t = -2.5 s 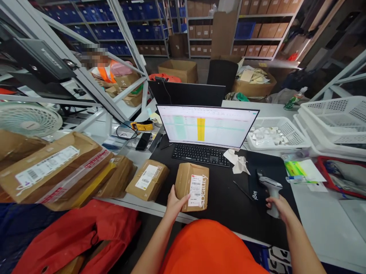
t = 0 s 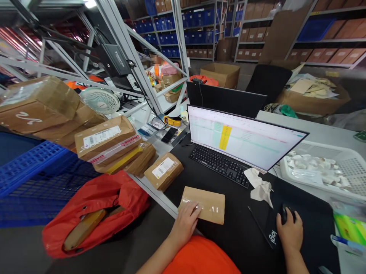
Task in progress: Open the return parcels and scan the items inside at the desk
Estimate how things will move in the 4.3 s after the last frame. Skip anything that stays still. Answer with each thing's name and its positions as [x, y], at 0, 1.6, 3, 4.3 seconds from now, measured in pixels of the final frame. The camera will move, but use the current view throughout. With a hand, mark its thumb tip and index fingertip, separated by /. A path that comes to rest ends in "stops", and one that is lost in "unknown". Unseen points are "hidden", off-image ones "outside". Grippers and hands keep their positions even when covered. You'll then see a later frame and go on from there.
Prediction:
brown cardboard parcel with white lettering and shipping label: [203, 205] [198, 208] [201, 211] [202, 226]
slim black utility knife: [259, 226] hidden [222, 190] [240, 229]
pale blue product box: hidden hidden [204, 209] [205, 225]
left hand: [193, 217]/[201, 208] [193, 218]/[197, 216] [200, 216]/[202, 208] [202, 221]/[206, 208]

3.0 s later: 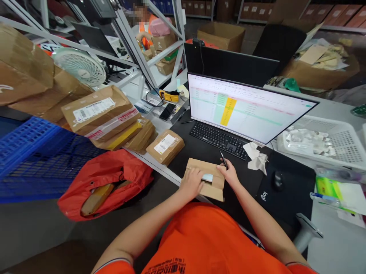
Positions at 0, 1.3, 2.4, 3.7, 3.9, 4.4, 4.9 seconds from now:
brown cardboard parcel with white lettering and shipping label: [205, 179] [206, 190] [187, 164] [185, 165] [184, 165] [184, 166] [186, 170]
slim black utility knife: [224, 161] [237, 190] [228, 183] [251, 182] [251, 180] [252, 186] [252, 186]
pale blue product box: [207, 177] [208, 190] [183, 164] [185, 162] [185, 161] [184, 162] [187, 167]
left hand: [203, 183]/[205, 177] [205, 186]/[208, 177] [178, 159]/[169, 149] unknown
right hand: [217, 166]/[220, 159] [249, 193]/[242, 185] [235, 190]/[231, 181] [254, 184]/[248, 185] [253, 180]/[249, 181] [178, 185]/[177, 174] [198, 171]/[199, 161]

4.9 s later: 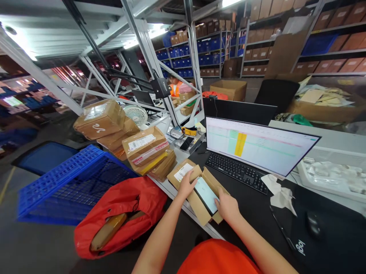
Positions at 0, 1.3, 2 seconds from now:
brown cardboard parcel with white lettering and shipping label: [206, 196] [202, 189] [202, 189]
pale blue product box: [206, 195] [244, 202] [223, 182]
left hand: [196, 180]/[194, 170] [232, 206]/[225, 186] [221, 191]/[209, 181]
right hand: [218, 200]/[218, 189] [262, 232]/[252, 212] outside

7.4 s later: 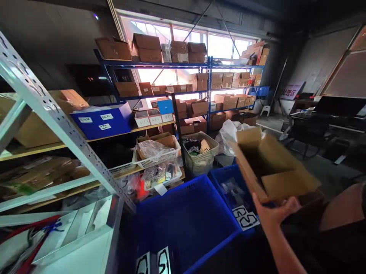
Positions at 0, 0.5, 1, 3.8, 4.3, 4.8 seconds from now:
right hand: [251, 191]/[292, 192] [246, 145]/[248, 143] [196, 253]/[192, 255] unknown

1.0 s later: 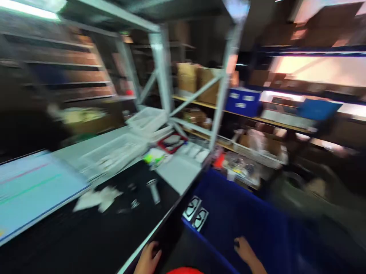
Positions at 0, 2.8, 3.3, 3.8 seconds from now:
grey handheld barcode scanner: [153, 190] hidden hidden [42, 264]

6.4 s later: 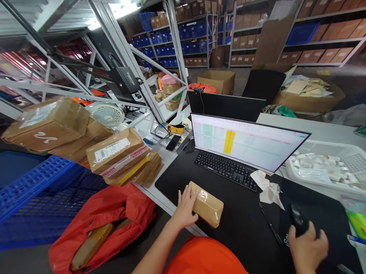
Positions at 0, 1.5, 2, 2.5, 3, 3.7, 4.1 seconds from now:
slim black utility knife: [271, 225] [271, 225] [259, 216] [170, 202] [160, 211] [227, 211] [215, 209]
left hand: [195, 215]/[200, 190] [200, 215]/[207, 204] [191, 213]/[197, 207] [199, 218]/[198, 209] [195, 221]/[195, 211] [200, 218]/[203, 204] [203, 217]/[210, 206]
right hand: [292, 227]/[311, 223] [275, 219]/[279, 215] [269, 223]/[273, 220] [201, 201]/[203, 195] [196, 208]/[199, 207] [247, 215]/[248, 213] [226, 210]/[224, 201]

